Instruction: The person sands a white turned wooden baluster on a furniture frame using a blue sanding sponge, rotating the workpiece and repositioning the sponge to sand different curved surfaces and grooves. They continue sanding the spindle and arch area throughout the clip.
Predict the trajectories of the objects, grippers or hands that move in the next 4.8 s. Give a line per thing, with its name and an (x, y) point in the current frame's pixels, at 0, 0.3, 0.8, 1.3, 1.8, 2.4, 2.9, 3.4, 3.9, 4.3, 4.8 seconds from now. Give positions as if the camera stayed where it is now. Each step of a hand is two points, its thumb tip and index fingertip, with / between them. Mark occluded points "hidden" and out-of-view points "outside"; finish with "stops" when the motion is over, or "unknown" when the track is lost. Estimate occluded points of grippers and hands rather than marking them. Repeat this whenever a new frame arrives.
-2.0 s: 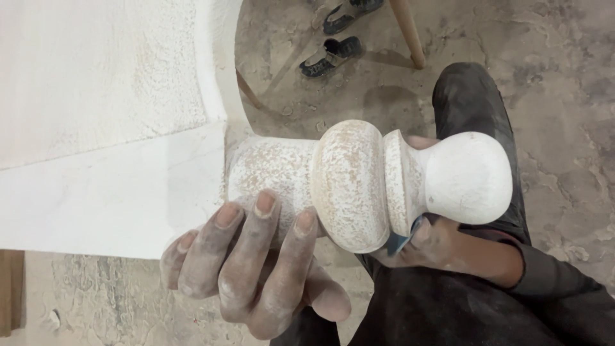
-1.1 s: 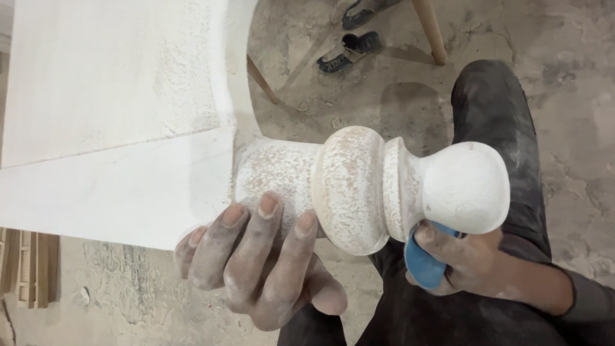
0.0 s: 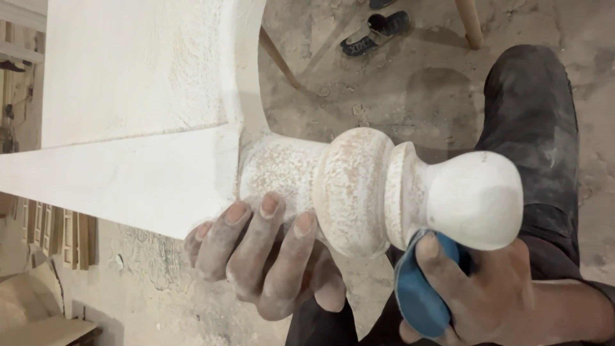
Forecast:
folded blue sanding pad: (421, 293) (426, 305) (438, 287) (526, 252) (535, 239) (539, 242) (540, 243) (489, 179) (552, 201) (601, 274) outside
left hand: (329, 306)/(307, 216) (328, 315)/(308, 221) (338, 320)/(314, 224) (353, 324)/(312, 233) (319, 248)/(310, 214) (328, 297)/(306, 208) (311, 233)/(315, 193) (324, 316)/(301, 216) (286, 289)/(273, 202) (288, 289)/(275, 205) (330, 291)/(298, 212)
right hand: (400, 307)/(419, 236) (418, 326)/(421, 253) (419, 325)/(434, 247) (512, 333)/(520, 194) (522, 269)/(476, 199) unknown

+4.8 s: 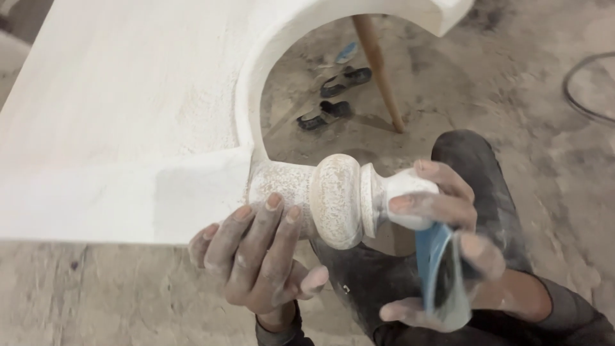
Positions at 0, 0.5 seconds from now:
folded blue sanding pad: (440, 274) (460, 320)
left hand: (321, 268)/(295, 212) (466, 314)/(444, 312)
right hand: (376, 303)/(466, 232) (411, 315)/(471, 298)

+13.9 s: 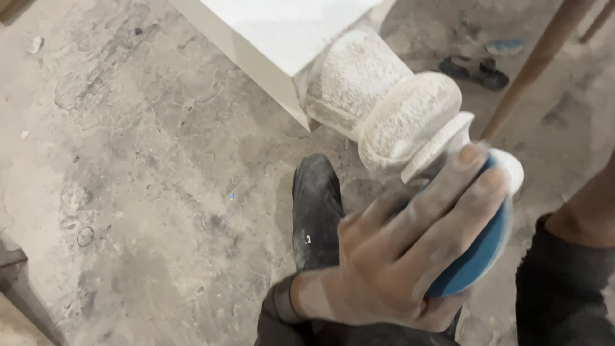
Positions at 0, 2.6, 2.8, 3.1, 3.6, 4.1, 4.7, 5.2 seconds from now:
folded blue sanding pad: (476, 240) outside (532, 206) (522, 203) (468, 164) (440, 186) (478, 124) (453, 65)
left hand: (462, 254)/(478, 194) outside (528, 171)/(500, 93) outside outside outside outside outside

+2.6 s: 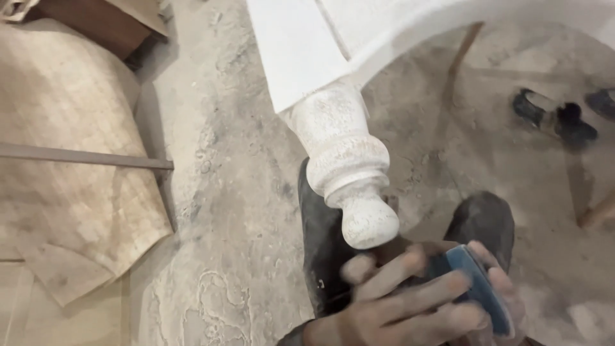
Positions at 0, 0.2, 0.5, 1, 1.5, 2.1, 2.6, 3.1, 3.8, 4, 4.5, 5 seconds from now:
folded blue sanding pad: (478, 286) (413, 254) (370, 241) (383, 206) (373, 217) (432, 178) (421, 122) (381, 125) (387, 147) (387, 146) (378, 136) (380, 156)
left hand: (434, 331)/(444, 321) (322, 211)/(348, 160) (352, 110)/(390, 68) (340, 96)/(380, 73) (327, 57)/(369, 72) (338, 71)/(362, 88) (331, 78)/(359, 75) (312, 88)/(347, 85) (312, 93)/(348, 87) (307, 95)/(346, 79) (304, 107)/(352, 72) (298, 111)/(355, 73)

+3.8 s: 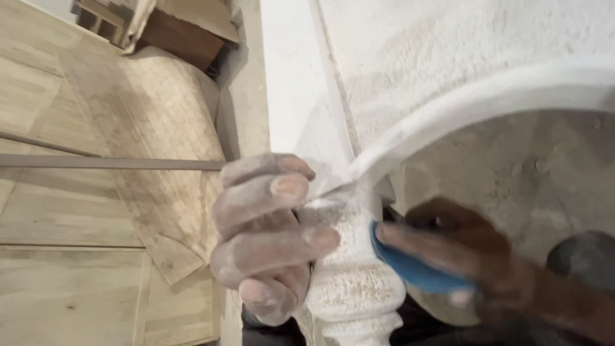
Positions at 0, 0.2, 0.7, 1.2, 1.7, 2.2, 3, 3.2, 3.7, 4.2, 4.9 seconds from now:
folded blue sanding pad: (415, 266) (415, 263) (398, 254) (415, 256) (411, 269) (447, 264) (372, 232) (310, 258) (308, 237) (472, 262) (385, 296)
left hand: (245, 300)/(322, 238) (239, 303)/(315, 233) (237, 318)/(316, 234) (230, 324)/(319, 236) outside/(285, 264) (200, 330)/(276, 257) (183, 317)/(230, 238) (186, 306)/(205, 222) (198, 310)/(206, 226) (181, 315)/(222, 245) (221, 296)/(270, 233)
right hand: (452, 282)/(394, 226) (435, 291)/(388, 221) (433, 285)/(371, 220) (428, 290)/(382, 233) (443, 293)/(390, 235) (473, 266)/(437, 230) (365, 254)/(374, 209) (331, 284)/(333, 237) (347, 251)/(355, 204) (449, 283)/(450, 257) (410, 341)/(350, 266)

